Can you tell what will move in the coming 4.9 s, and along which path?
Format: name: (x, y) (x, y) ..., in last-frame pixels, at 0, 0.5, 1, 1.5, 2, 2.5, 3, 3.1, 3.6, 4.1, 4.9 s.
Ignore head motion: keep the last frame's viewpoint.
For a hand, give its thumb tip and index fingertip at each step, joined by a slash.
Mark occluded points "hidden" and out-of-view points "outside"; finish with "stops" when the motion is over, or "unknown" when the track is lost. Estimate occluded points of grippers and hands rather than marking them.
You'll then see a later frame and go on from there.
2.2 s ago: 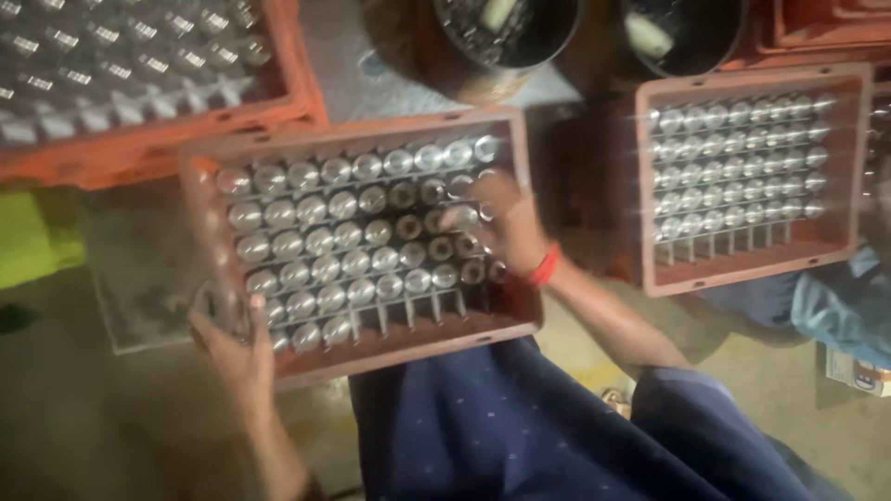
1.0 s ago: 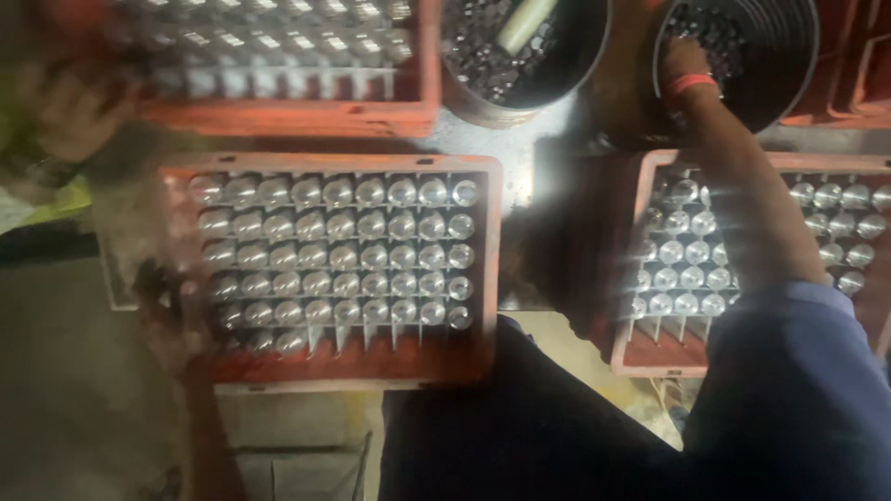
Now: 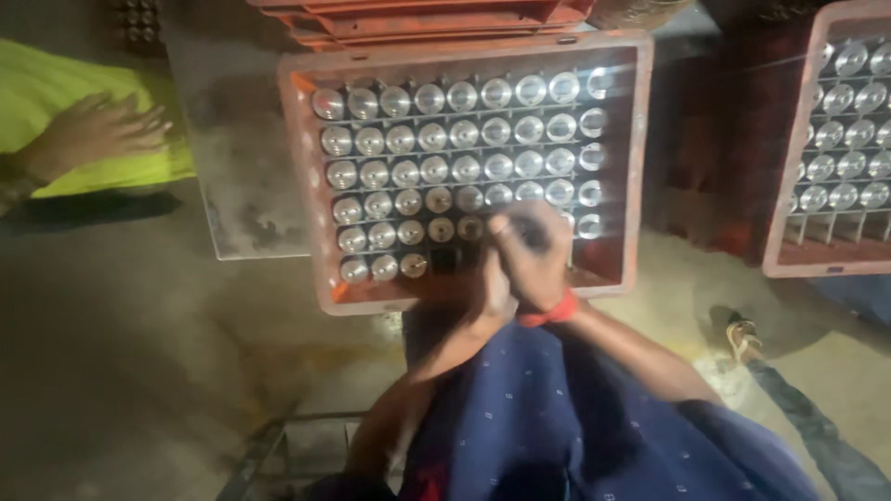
handful of small dark metal caps: (525, 232) (477, 248) (428, 256) (453, 258) (437, 240) (438, 238) (430, 227) (422, 224) (418, 247) (430, 234) (439, 231)
left hand: (497, 233)/(512, 214) (458, 231)/(476, 223) (413, 231)/(433, 232) (465, 247)/(467, 237) (426, 213)/(444, 219) (429, 215)/(449, 199) (420, 200)/(434, 195) (415, 199)/(427, 197) (440, 215)/(438, 167) (416, 209)/(433, 206) (432, 207)/(414, 188)
right hand: (498, 218)/(504, 207) (484, 216)/(495, 196) (481, 224)/(463, 197) (470, 246)/(463, 226) (495, 186)/(483, 164) (478, 189)/(475, 168) (499, 142)/(490, 134) (491, 147)/(487, 128) (492, 162)/(489, 145) (460, 150)/(458, 145) (452, 231)/(447, 203)

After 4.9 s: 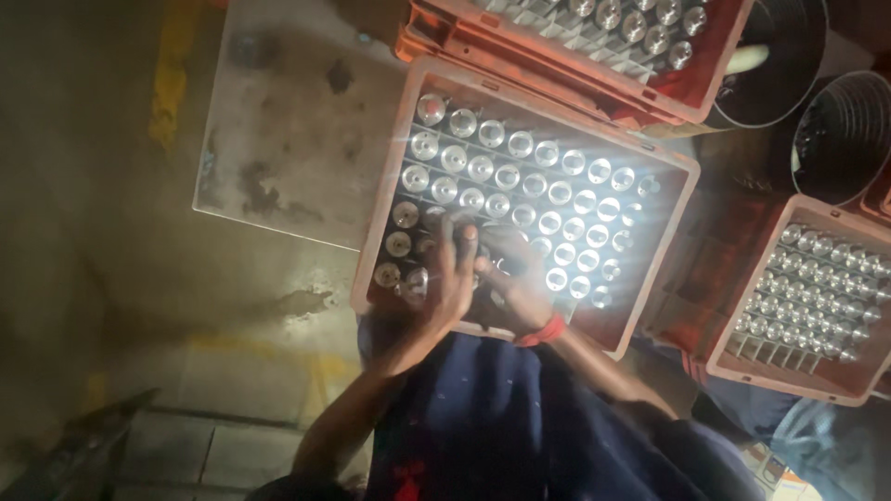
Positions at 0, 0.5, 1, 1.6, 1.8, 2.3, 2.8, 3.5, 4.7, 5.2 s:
handful of small dark metal caps: (464, 259) (434, 259) (445, 276) (439, 292) (438, 287) (431, 290) (428, 291) (395, 294) (391, 292) (379, 296)
left hand: (467, 236)/(450, 211) (421, 226)/(437, 229) (456, 251)/(460, 237) (423, 265)/(441, 262) (434, 263)/(441, 258) (422, 263)/(435, 256) (427, 265)/(438, 252) (401, 264)/(403, 260) (403, 271)/(424, 252) (374, 266)/(395, 278)
right hand: (479, 263)/(480, 236) (514, 223)/(508, 206) (495, 228)/(514, 193) (493, 264)/(481, 235) (498, 253)/(486, 217) (499, 257)/(506, 244) (479, 285)/(471, 259) (435, 303)/(435, 290) (445, 303)/(455, 264) (489, 259)/(489, 238)

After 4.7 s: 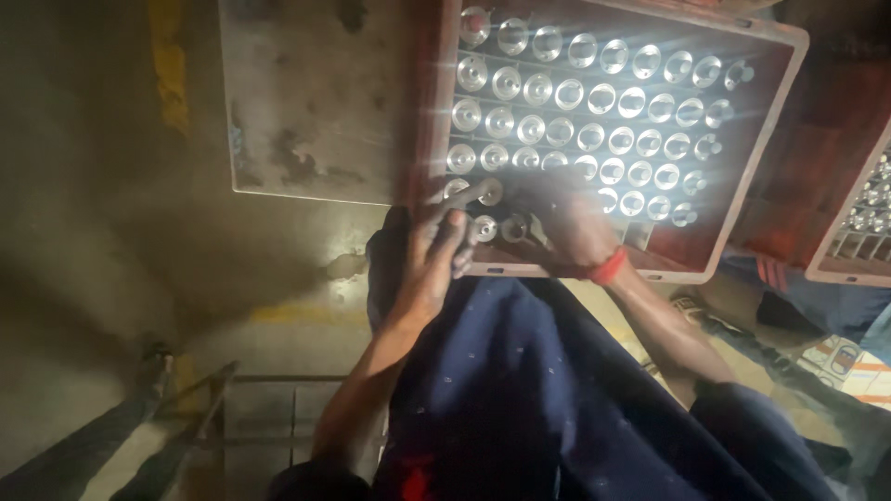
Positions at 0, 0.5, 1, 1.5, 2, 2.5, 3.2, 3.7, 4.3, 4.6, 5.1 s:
handful of small dark metal caps: (452, 239) (439, 245) (454, 245) (504, 223) (504, 235) (500, 228) (483, 237) (464, 249) (464, 235) (464, 231) (419, 264)
left hand: (464, 214)/(480, 191) (429, 215)/(453, 224) (455, 212)/(474, 219) (507, 207)/(507, 189) (493, 211)/(504, 205) (518, 198)/(508, 169) (492, 217)/(495, 198) (425, 215)/(459, 163) (405, 202)/(464, 138) (426, 200)/(457, 146) (385, 257)/(393, 164)
right hand: (508, 242)/(512, 199) (545, 189)/(543, 166) (520, 189)/(495, 160) (544, 211)/(538, 192) (530, 137)/(514, 124) (536, 191)/(524, 177) (547, 111)/(560, 78) (526, 88)/(521, 68) (536, 112)/(548, 63) (504, 238)/(509, 212) (508, 137)/(496, 119)

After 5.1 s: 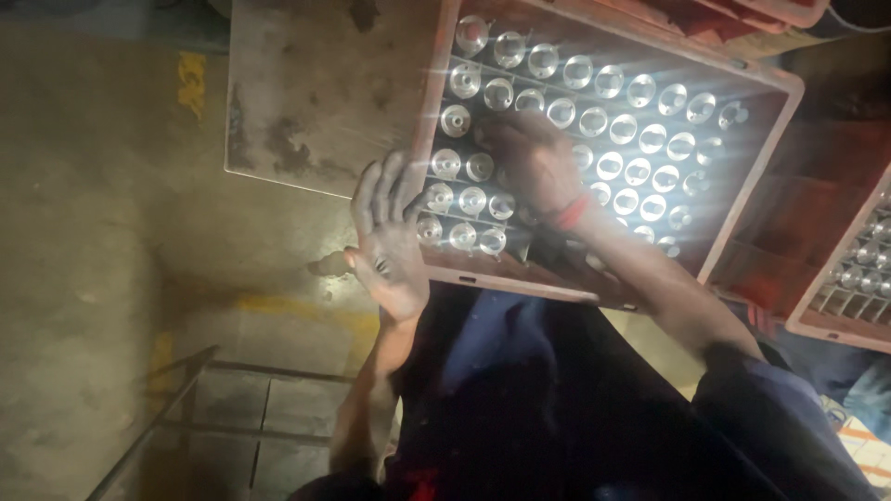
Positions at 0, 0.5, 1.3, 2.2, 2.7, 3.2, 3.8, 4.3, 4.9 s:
handful of small dark metal caps: (383, 266) (358, 142) hidden hidden hidden hidden (506, 226) (452, 231) (415, 237)
left hand: (345, 253)/(372, 163) (389, 129)/(350, 99) (359, 117)/(343, 115) (379, 114)/(352, 106) (385, 97)/(355, 95) (418, 105)/(382, 81) (497, 199)/(518, 183) (443, 203)/(450, 202) (395, 208)/(422, 219)
right hand: (495, 151)/(483, 131) (468, 151)/(454, 113) (866, 22)/(854, 42) outside unknown

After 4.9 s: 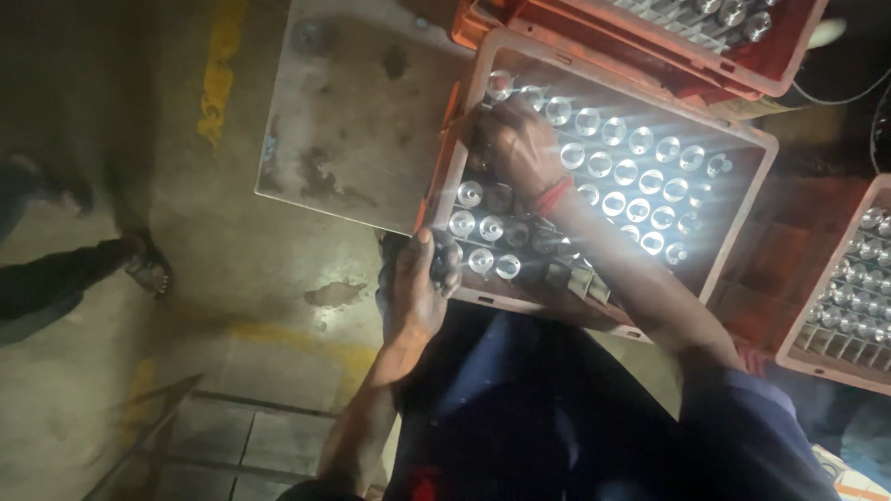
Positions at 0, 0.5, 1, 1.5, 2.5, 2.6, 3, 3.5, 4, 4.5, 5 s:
handful of small dark metal caps: (440, 259) (471, 261) (443, 272) (456, 289) (426, 292) (418, 289) (425, 290) (442, 293) (404, 273) (426, 288) (421, 280)
left hand: (423, 232)/(447, 243) (493, 248)/(485, 223) (439, 244)/(447, 251) (459, 258)/(472, 249) (416, 264)/(433, 261) (401, 266)/(419, 264) (413, 261)/(429, 268) (434, 266)/(445, 246) (396, 257)/(413, 230) (417, 251)/(439, 252) (438, 251)/(444, 241)
right hand: (485, 143)/(479, 131) (497, 269)/(491, 245) (489, 224)/(482, 201) (503, 259)/(504, 241) (513, 263)/(510, 253) (503, 272)/(502, 258) (483, 276)/(464, 257) (481, 270)/(475, 259) (446, 277)/(444, 256) (484, 241)/(472, 222) (465, 251)/(470, 222)

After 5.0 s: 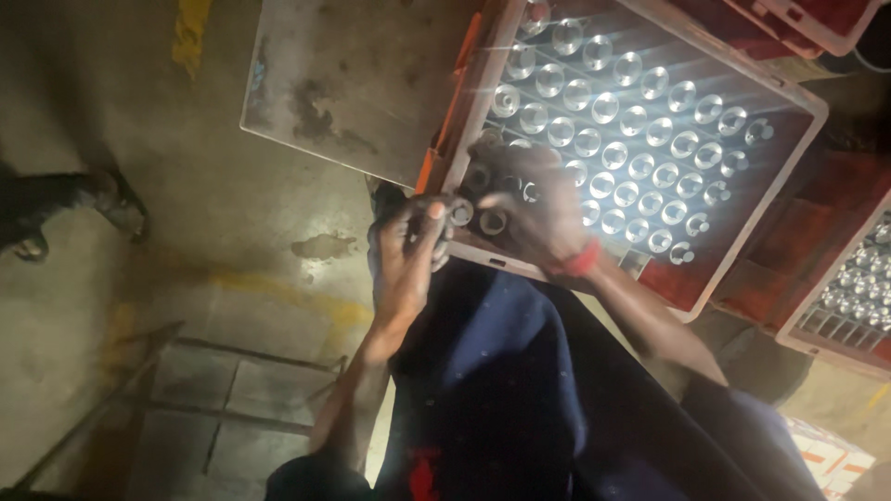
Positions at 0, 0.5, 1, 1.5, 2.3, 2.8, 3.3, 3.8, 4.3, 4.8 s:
cream plastic cylinder tool: hidden hidden hidden hidden outside outside outside outside outside (705, 228)
handful of small dark metal caps: (425, 237) (418, 225) (442, 223) (422, 220) (580, 210) hidden hidden hidden hidden hidden
left hand: (446, 206)/(451, 195) (406, 199)/(418, 198) (457, 196)/(471, 177) (438, 200)/(443, 196) (591, 225)/(581, 184) (442, 62)/(418, 76) (435, 55)/(413, 52) (436, 33)/(409, 26) (442, 23)/(414, 22) (447, 60)/(427, 69)
right hand: (475, 208)/(483, 176) (510, 162)/(499, 139) (509, 177)/(501, 150) (510, 120)/(494, 106) (613, 183)/(593, 184) outside (857, 121)/outside (863, 81)/outside outside (714, 227)/(694, 195)

